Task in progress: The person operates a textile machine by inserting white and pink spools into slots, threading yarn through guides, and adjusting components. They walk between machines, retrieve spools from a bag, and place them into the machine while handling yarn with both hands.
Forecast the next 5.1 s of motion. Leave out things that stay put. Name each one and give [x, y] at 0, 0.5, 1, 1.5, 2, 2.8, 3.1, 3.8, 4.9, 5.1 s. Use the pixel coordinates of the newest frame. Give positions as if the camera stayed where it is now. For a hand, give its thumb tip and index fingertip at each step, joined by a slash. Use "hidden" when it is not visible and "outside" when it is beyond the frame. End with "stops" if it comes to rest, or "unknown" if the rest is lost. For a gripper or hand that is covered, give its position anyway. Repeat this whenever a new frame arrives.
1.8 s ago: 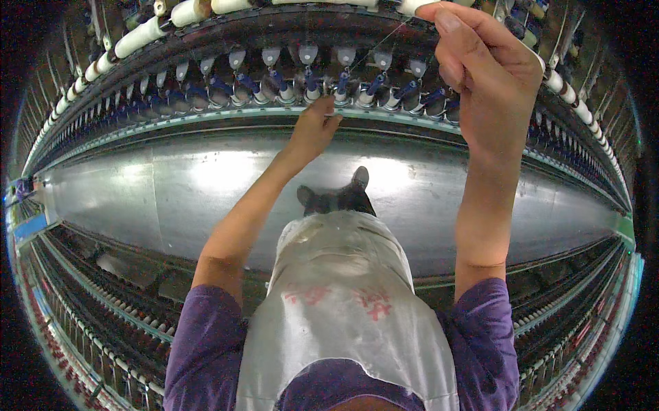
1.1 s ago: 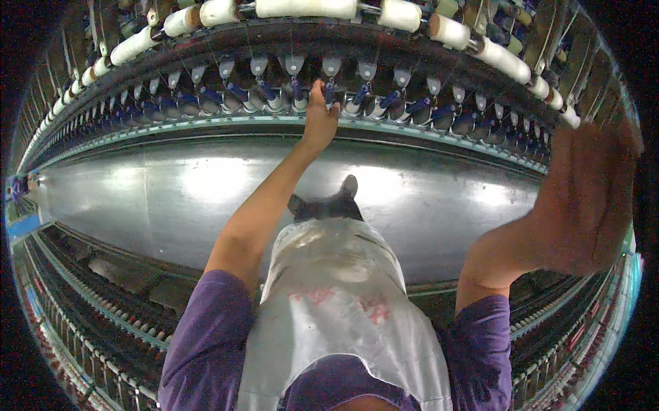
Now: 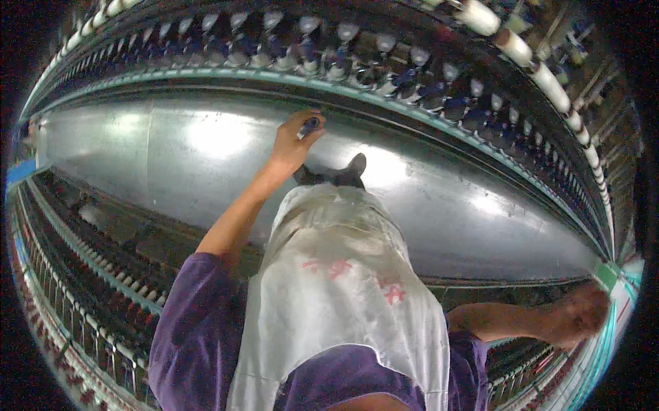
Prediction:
blue bobbin partly wound with white yarn: [308, 127] [291, 154] [268, 208] [275, 231] [240, 230] [239, 224] [238, 219] [240, 214] [162, 218] [140, 193]
left hand: [322, 130]/[322, 120] [303, 156]/[304, 145] [279, 203]/[278, 195] [286, 228]/[284, 220] [253, 227]/[249, 221] [245, 223]/[245, 218] [244, 218]/[244, 212] [249, 211]/[248, 206] [163, 216]/[172, 213] [128, 177]/[139, 174]
right hand: [593, 329]/[588, 330] [531, 255]/[528, 246] [315, 219]/[319, 185] [312, 250]/[313, 250] [300, 232]/[300, 236] [298, 236]/[299, 238] [300, 239]/[300, 240] [298, 240]/[299, 241] [213, 166]/[217, 164] [166, 179]/[159, 154]

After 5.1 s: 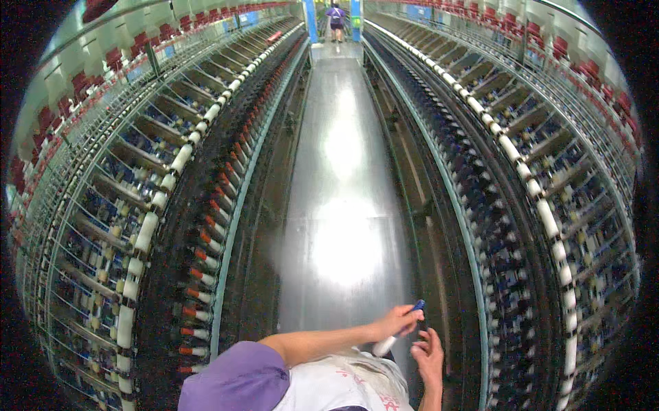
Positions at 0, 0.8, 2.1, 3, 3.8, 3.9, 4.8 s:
blue bobbin partly wound with white yarn: [399, 328] [349, 183] [350, 74] [364, 78] [343, 49] [345, 50] [347, 38]
left hand: [417, 314]/[416, 320] [353, 183]/[351, 187] [342, 77]/[342, 80] [309, 80]/[310, 79] [313, 68]/[313, 69] [313, 65]/[313, 65] [319, 50]/[319, 49]
right hand: [412, 350]/[427, 332] [394, 151]/[390, 152] [349, 75]/[349, 78] [360, 78]/[364, 80] [343, 50]/[345, 51] [343, 49]/[346, 51] [347, 38]/[348, 39]

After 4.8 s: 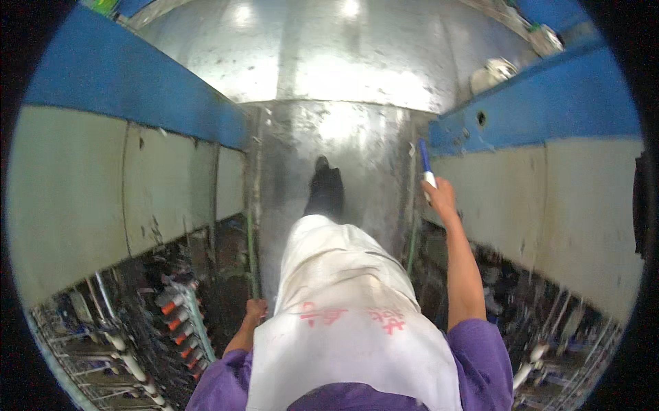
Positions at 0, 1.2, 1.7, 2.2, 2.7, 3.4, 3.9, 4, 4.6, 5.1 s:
blue bobbin partly wound with white yarn: [427, 172] [454, 81] [425, 94] [467, 74] [521, 69] [533, 89] [552, 111] [544, 94] [540, 67] [536, 79]
left hand: [263, 300]/[265, 305] [316, 32]/[315, 34] outside outside outside [562, 82]/[560, 83] [568, 126]/[566, 123] [565, 133]/[564, 131] [550, 145]/[551, 143] [560, 153]/[561, 154]
right hand: [423, 187]/[428, 194] [451, 81]/[454, 92] [419, 92]/[420, 101] [465, 70]/[466, 79] [518, 63]/[516, 71] [533, 82]/[529, 84] [553, 103]/[551, 102] [545, 88]/[545, 86] [545, 66]/[544, 62] [537, 78]/[537, 75]

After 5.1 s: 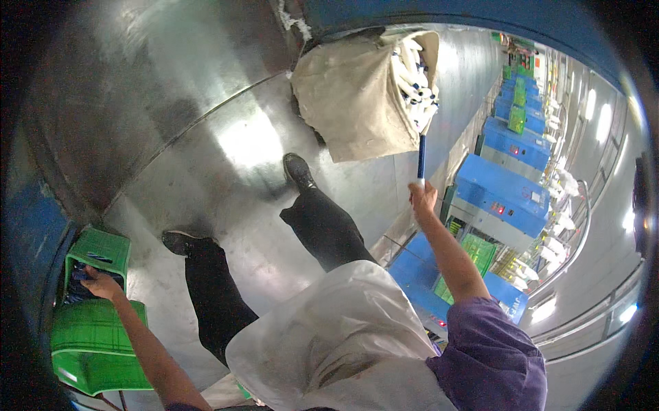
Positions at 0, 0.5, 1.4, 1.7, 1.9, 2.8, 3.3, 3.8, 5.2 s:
blue bobbin partly wound with white yarn: [421, 170] [436, 130] [494, 132] [503, 181] [504, 195] [512, 171] [533, 149] [526, 73] hidden
empty blue bobbin tube: [82, 275] [261, 259] [386, 210] [485, 195] [504, 215] [512, 165] [535, 97] [538, 60] hidden
full white yarn bobbin: hidden hidden [480, 131] [492, 201] [504, 217] [515, 158] [536, 95] [537, 61] hidden
left hand: [90, 266]/[85, 271] [265, 250]/[260, 246] [393, 197]/[383, 197] [489, 205]/[482, 190] [509, 220]/[499, 212] [516, 156]/[511, 155] [539, 94]/[534, 92] [539, 63]/[535, 56] unknown
right hand: [410, 184]/[413, 189] [428, 142]/[430, 144] [488, 127]/[484, 128] [500, 182]/[495, 185] [504, 195]/[499, 198] [512, 178]/[510, 177] [532, 145]/[531, 145] [527, 79]/[524, 76] outside

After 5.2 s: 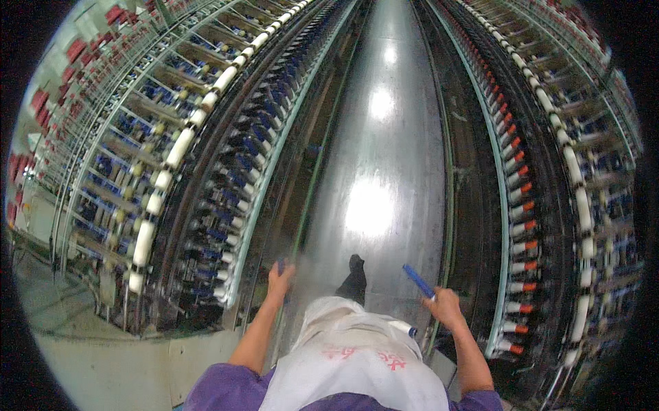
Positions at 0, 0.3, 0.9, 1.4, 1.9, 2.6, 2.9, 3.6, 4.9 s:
blue bobbin partly wound with white yarn: [423, 287] [417, 177] hidden hidden hidden hidden hidden hidden hidden
empty blue bobbin tube: [281, 267] [339, 143] [346, 68] [392, 67] [405, 62] [389, 38] [389, 30] [385, 54] [365, 52]
left hand: [293, 264]/[291, 260] [341, 135]/[344, 143] [344, 64]/[346, 69] [280, 5]/[278, 6] [230, 34]/[224, 35] [236, 54]/[236, 55] [238, 51]/[237, 52] [317, 55]/[310, 58] [318, 94]/[317, 97]
right hand: [423, 302]/[433, 298] [425, 193]/[425, 193] [392, 102]/[393, 99] [396, 77]/[400, 81] [410, 71]/[415, 71] [396, 45]/[398, 46] [396, 30]/[397, 33] [388, 59]/[386, 61] [255, 31]/[255, 33]

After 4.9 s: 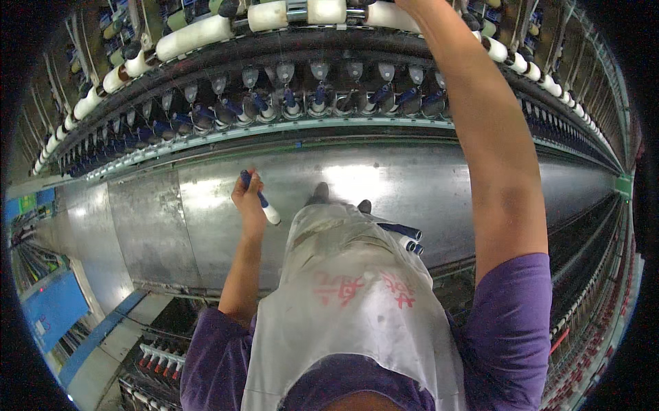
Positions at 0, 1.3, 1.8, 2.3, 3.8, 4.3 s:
blue bobbin partly wound with white yarn: [261, 198] [372, 205] [364, 204] [367, 202] [367, 200] [377, 196]
left hand: [255, 173]/[256, 169] [335, 152]/[358, 156] [334, 154]/[358, 154] [337, 148]/[367, 150] [357, 152]/[382, 152] [377, 161]/[381, 153]
right hand: outside [391, 221]/[384, 225] [396, 240]/[398, 242] [392, 213]/[395, 213] [377, 217]/[381, 221] [385, 220]/[391, 222]

